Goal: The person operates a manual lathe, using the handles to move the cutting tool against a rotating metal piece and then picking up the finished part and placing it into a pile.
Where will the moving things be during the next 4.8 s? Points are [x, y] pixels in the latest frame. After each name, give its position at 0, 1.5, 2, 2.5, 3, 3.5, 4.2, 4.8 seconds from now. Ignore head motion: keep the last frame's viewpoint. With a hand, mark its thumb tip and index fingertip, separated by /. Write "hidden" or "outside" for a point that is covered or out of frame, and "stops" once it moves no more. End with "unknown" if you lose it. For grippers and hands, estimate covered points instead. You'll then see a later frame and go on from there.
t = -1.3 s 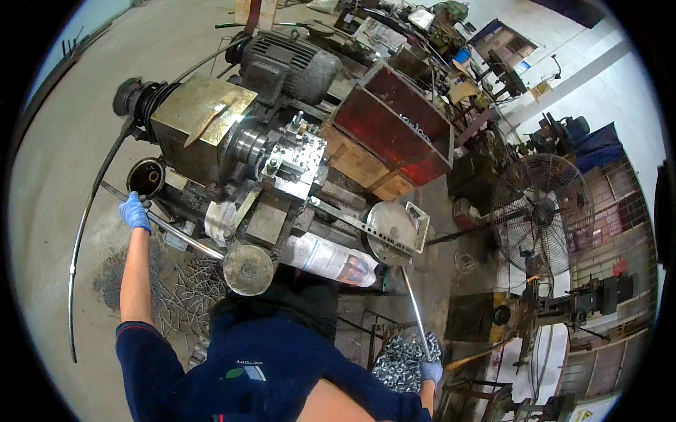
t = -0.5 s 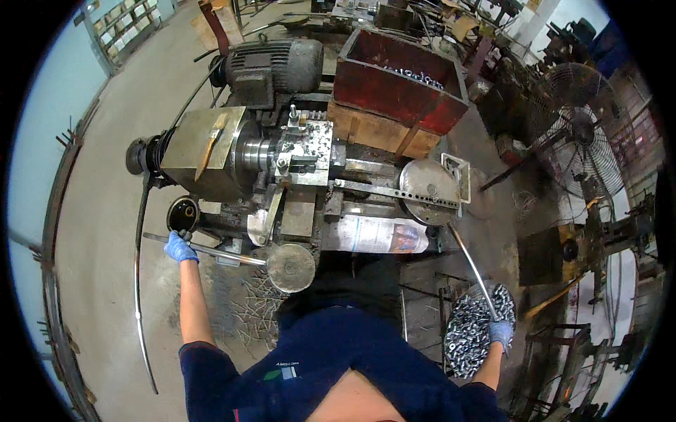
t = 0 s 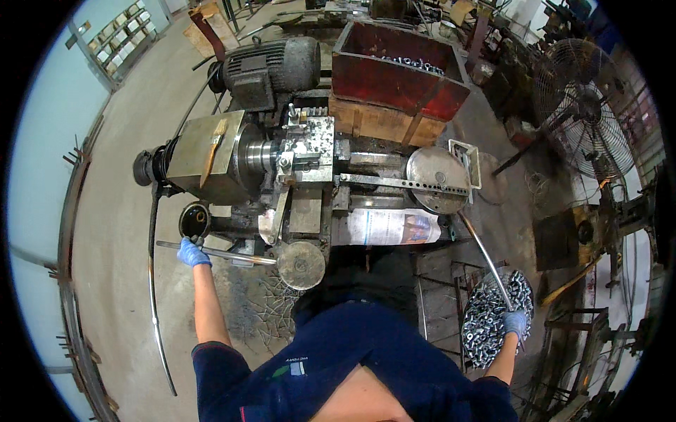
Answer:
steel carriage feed lever on a disc: [491, 266] [486, 264] [492, 245] [492, 185] [504, 196] stops
long curved collet lever: [151, 276] [151, 276] [151, 276] [151, 276] [151, 276] [151, 276] [155, 282] [175, 290]
left hand: [186, 236]/[190, 235] [186, 235]/[191, 235] [185, 241]/[190, 240] [192, 236]/[198, 239] [237, 248]/[237, 250] [241, 256]/[238, 256] [150, 284]/[150, 287] [180, 287]/[182, 301]
right hand: [508, 315]/[514, 318] [504, 317]/[509, 320] [496, 256]/[503, 257] [494, 189]/[508, 176] [485, 215]/[492, 213] [302, 143]/[327, 138] [282, 144]/[294, 136] [261, 171]/[280, 155]

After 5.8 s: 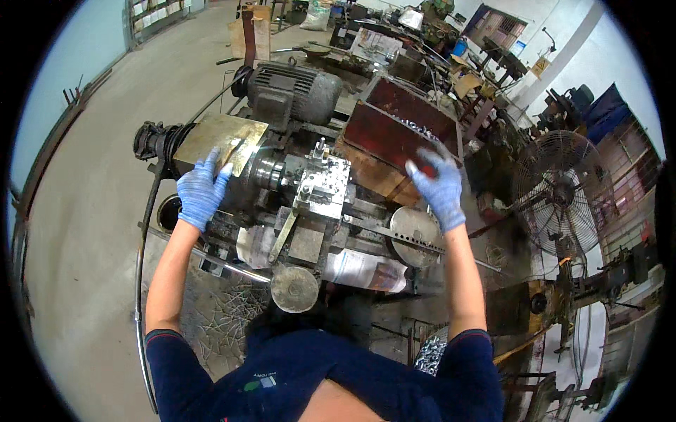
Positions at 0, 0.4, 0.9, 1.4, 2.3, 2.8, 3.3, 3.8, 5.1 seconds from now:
long curved collet lever: [139, 276] [139, 276] [139, 276] [139, 276] [139, 276] [139, 276] [139, 276] [139, 276] [128, 265]
wooden-handled brush: [231, 151] [232, 160] [284, 189] [240, 157] [220, 152] [211, 150] stops
small shiny metal fitting: hidden hidden hidden hidden [442, 324] [442, 316] [459, 322] [369, 193] [279, 164]
left hand: [229, 169]/[217, 150] [233, 173]/[229, 160] [285, 197]/[283, 189] [237, 164]/[234, 155] [197, 220]/[194, 215] [192, 228]/[189, 227] [188, 227]/[184, 227] [118, 234]/[115, 229] [125, 294]/[120, 291]
right hand: [409, 167]/[421, 151] [413, 245]/[417, 238] [410, 258]/[415, 252] [427, 278]/[432, 274] [448, 324]/[453, 328] [445, 313]/[452, 314] [470, 315]/[463, 317] [364, 208]/[360, 203] [253, 166]/[270, 162]

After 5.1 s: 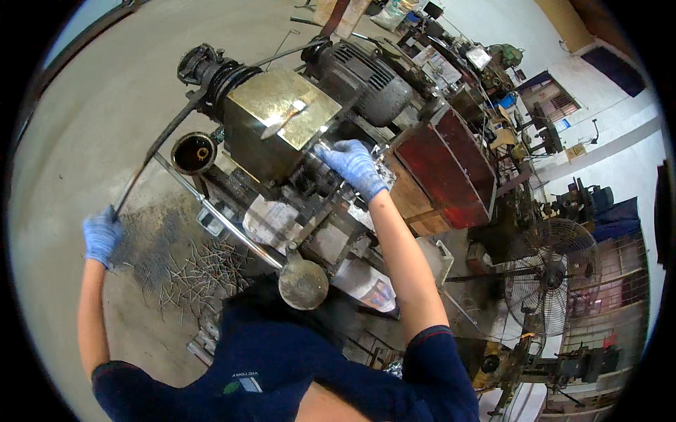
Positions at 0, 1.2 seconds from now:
long curved collet lever: [131, 186] [103, 179]
lathe carriage with tool block: [362, 193] [347, 183]
steel spindle chuck: [317, 160] [302, 148]
left hand: [114, 215]/[110, 209] [185, 201]/[180, 194]
right hand: [319, 149]/[332, 153] [446, 301]/[456, 297]

